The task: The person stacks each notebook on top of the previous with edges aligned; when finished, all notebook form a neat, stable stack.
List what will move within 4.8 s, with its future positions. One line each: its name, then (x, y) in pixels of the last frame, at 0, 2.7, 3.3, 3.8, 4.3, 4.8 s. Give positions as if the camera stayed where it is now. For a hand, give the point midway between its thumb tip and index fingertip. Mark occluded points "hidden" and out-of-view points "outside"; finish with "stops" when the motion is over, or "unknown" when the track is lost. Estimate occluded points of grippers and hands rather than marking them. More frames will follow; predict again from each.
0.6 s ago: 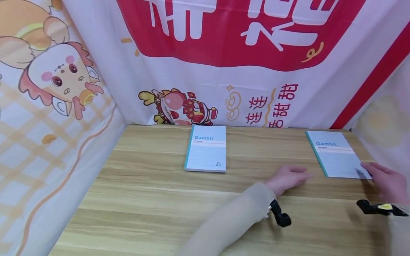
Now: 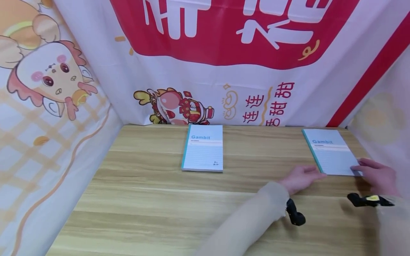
light blue Gambit notebook: (331, 151) (311, 152) (302, 147) (289, 144) (277, 146) (261, 149)
left hand: (318, 171) (293, 162) (288, 157) (272, 154) (255, 155) (237, 158)
right hand: (356, 163) (328, 167) (318, 165) (302, 161) (291, 159) (277, 160)

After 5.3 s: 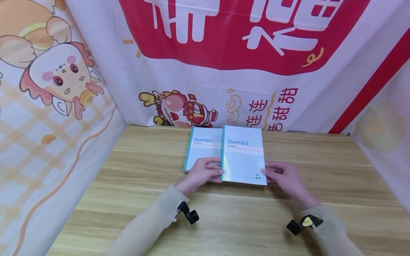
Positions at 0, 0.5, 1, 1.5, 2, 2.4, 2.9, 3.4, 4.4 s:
light blue Gambit notebook: (243, 155) (231, 156) (219, 150) (214, 144) (208, 142) (206, 144) (207, 147) stops
left hand: (220, 165) (206, 166) (195, 161) (190, 154) (184, 153) (183, 155) stops
right hand: (259, 166) (246, 168) (235, 163) (229, 157) (222, 154) stops

